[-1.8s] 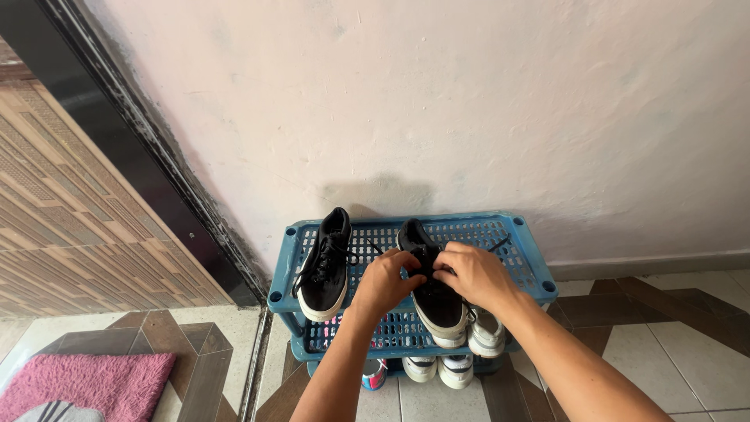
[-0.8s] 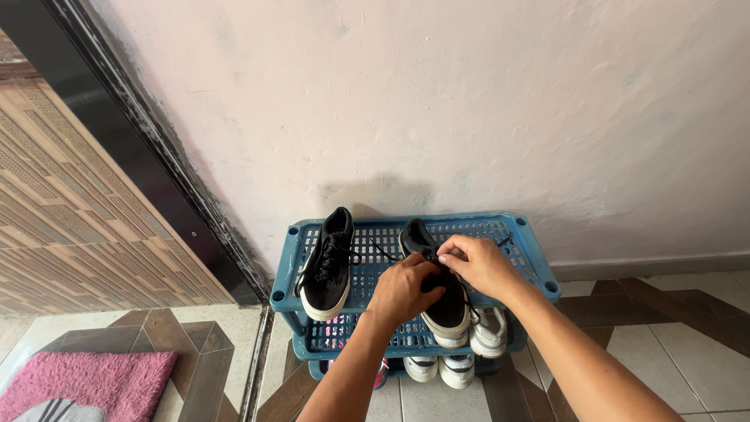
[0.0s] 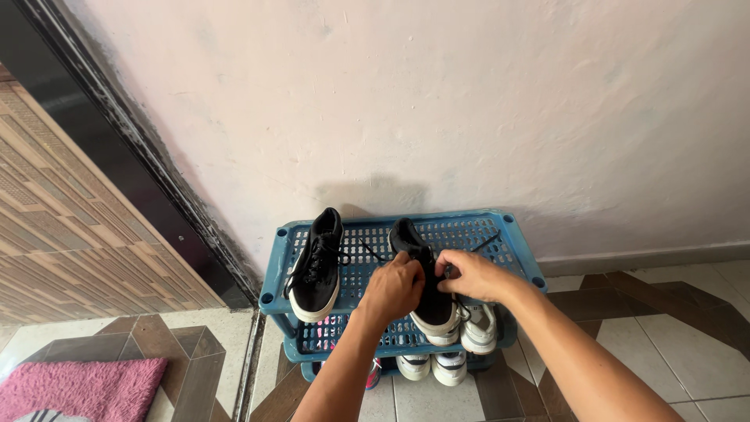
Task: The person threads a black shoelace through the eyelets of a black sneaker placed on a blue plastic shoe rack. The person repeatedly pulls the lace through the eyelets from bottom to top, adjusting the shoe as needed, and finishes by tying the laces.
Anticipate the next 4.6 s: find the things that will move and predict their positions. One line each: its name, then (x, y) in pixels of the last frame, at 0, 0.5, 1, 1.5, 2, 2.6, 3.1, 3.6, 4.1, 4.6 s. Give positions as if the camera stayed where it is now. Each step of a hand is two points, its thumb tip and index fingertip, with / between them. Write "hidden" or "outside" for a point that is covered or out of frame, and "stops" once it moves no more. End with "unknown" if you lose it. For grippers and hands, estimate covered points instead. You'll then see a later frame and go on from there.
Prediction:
black sneaker with white sole: (429, 285) (424, 281) (405, 262) (398, 260) (400, 262) (400, 263) (397, 262) (400, 262) (400, 265) (407, 268)
black shoelace: (438, 267) (425, 262) (424, 255) (405, 261) (414, 252) (410, 259) (402, 256) (409, 253) (410, 256) (408, 249)
left hand: (422, 281)/(420, 277) (392, 261)/(384, 271) (390, 281)/(382, 273) (392, 295)/(379, 277) (391, 294)/(382, 279) (390, 293)/(378, 280) (389, 294)/(378, 281) (390, 291)/(378, 277) (391, 289)/(380, 277) (402, 267)/(395, 249)
right hand: (439, 290)/(440, 275) (438, 281)/(435, 276) (436, 268)/(430, 263) (410, 275)/(410, 265) (422, 259)/(425, 261) (416, 266)/(418, 261) (407, 268)/(408, 255) (417, 253)/(419, 248) (414, 257)/(417, 253) (412, 251)/(410, 243)

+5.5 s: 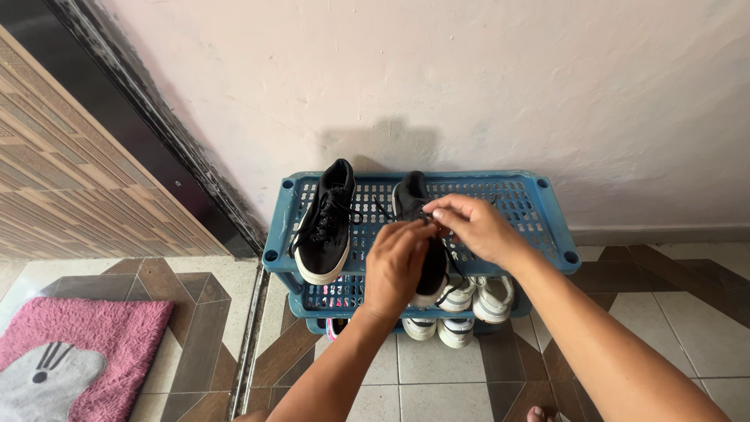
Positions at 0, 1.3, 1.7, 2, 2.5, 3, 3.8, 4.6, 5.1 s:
black shoelace: (428, 218) (428, 220) (430, 218) (438, 223) (456, 220) (471, 215) (480, 215) (483, 220) (481, 205)
left hand: (426, 236)/(430, 227) (409, 242)/(409, 237) (412, 243)/(409, 237) (411, 243)/(409, 237) (407, 236)/(407, 234) (391, 234)/(406, 237) (420, 257)/(422, 244) (426, 267)/(424, 246) (423, 250)/(404, 235)
right hand: (435, 215)/(427, 213) (450, 202)/(447, 198) (465, 189)/(459, 185) (484, 176)/(475, 176) (532, 148)/(520, 150) (580, 128)/(563, 132) (562, 135)/(551, 132) (561, 131)/(548, 142) (532, 149)/(525, 156)

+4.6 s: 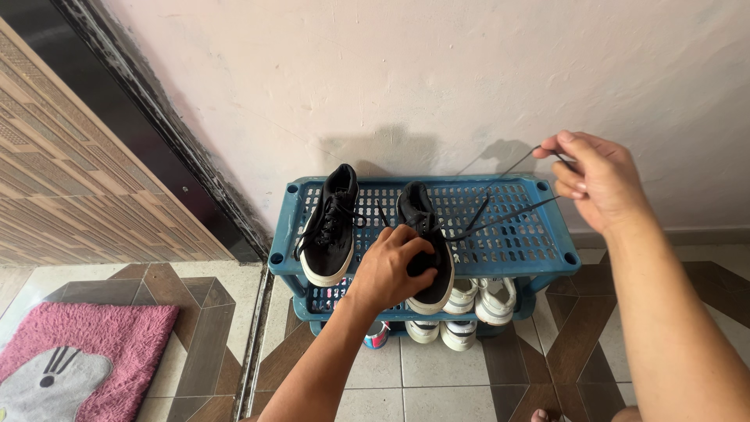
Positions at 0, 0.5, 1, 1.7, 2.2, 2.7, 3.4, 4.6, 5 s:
black shoelace: (486, 224) (485, 208) (453, 235) (437, 231) (425, 232) (427, 237) (436, 240) (458, 243) (436, 230)
left hand: (431, 269)/(429, 249) (428, 253)/(408, 238) (418, 245)/(411, 240) (405, 238)/(403, 233) (427, 247)/(414, 233) (425, 250)/(414, 241) (423, 250)/(417, 241) (414, 246)/(407, 242) (410, 241)/(406, 240)
right hand: (562, 136)/(550, 147) (534, 154)/(528, 161) (456, 230)/(455, 223) (444, 233)/(446, 228) (433, 237)/(438, 230) (435, 245)/(439, 239) (441, 242)/(445, 240) (514, 166)/(493, 175) (445, 225)/(449, 217)

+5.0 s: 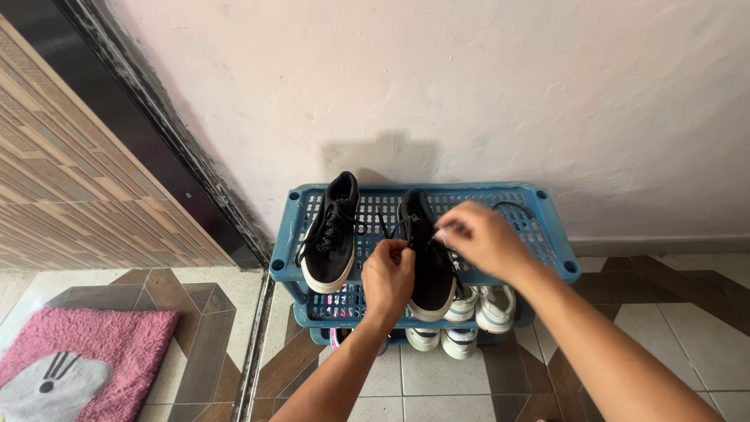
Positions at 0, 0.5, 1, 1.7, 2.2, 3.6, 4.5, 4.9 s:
black shoelace: (434, 239) (428, 246) (418, 244) (491, 260) (501, 281) (417, 243) stops
left hand: (407, 250)/(404, 249) (397, 255)/(402, 252) (391, 241)/(398, 247) (394, 246)/(396, 239) (424, 261)/(410, 251) (409, 233)/(414, 237) (406, 262)/(403, 260) (413, 259)/(409, 257)
right hand: (442, 234)/(446, 226) (436, 252)/(442, 246) (424, 227)/(422, 229) (597, 128)/(594, 107) (488, 201)/(487, 184) (421, 252)/(430, 241) (429, 251)/(422, 248) (426, 259)/(419, 255)

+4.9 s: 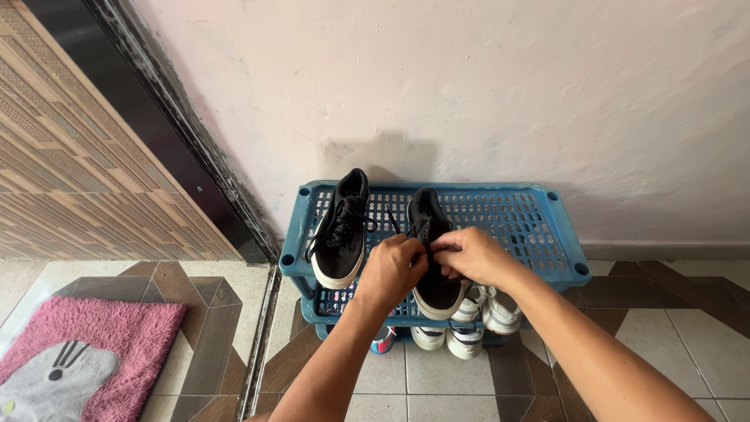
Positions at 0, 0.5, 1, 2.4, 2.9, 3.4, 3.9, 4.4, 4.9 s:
black shoelace: (428, 246) (435, 238) (434, 239) (445, 241) (447, 241) (478, 217) (488, 260) (463, 231) (518, 212)
left hand: (423, 257)/(420, 254) (433, 250)/(433, 232) (426, 239)/(424, 235) (437, 247)/(432, 245) (439, 246)/(437, 242) (434, 241)/(437, 234) (419, 242)/(425, 229) (419, 255)/(418, 230) (420, 253)/(419, 231)
right hand: (436, 257)/(429, 253) (439, 247)/(440, 243) (439, 247)/(441, 241) (448, 241)/(447, 243) (449, 250)/(449, 247) (539, 176)/(537, 177) (538, 186)/(539, 186) (481, 221)/(481, 221) (649, 162)/(645, 163)

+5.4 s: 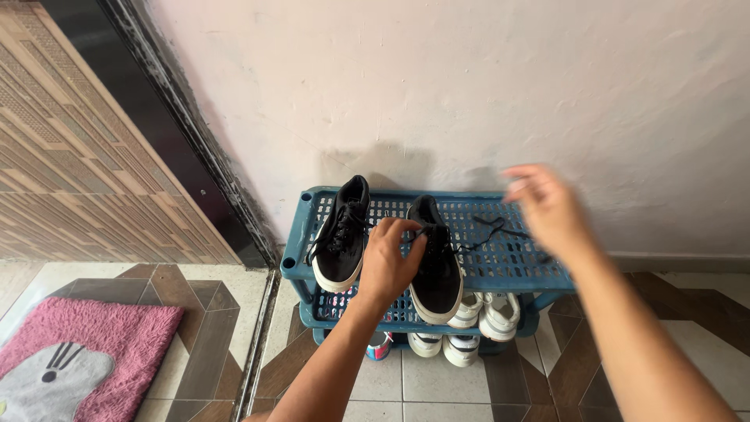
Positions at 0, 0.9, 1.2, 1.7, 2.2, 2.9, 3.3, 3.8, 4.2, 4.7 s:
black shoelace: (486, 233) (434, 242) (434, 242) (434, 242) (438, 235) (445, 239) (443, 238) (475, 233) (512, 233) (455, 243)
left hand: (421, 240)/(416, 229) (422, 250)/(421, 243) (422, 252)/(422, 247) (427, 249)/(425, 238) (433, 243)/(432, 234) (429, 245)/(429, 246) (432, 245)/(431, 245) (432, 242)/(432, 236) (443, 260)/(435, 248) (433, 252)/(429, 245)
right hand: (520, 191)/(513, 184) (440, 254)/(437, 249) (439, 254)/(435, 248) (436, 256)/(436, 250) (444, 238)/(443, 235) (445, 240)/(443, 247) (442, 241)/(442, 250) (505, 189)/(506, 188) (623, 153)/(659, 135) (459, 240)/(460, 239)

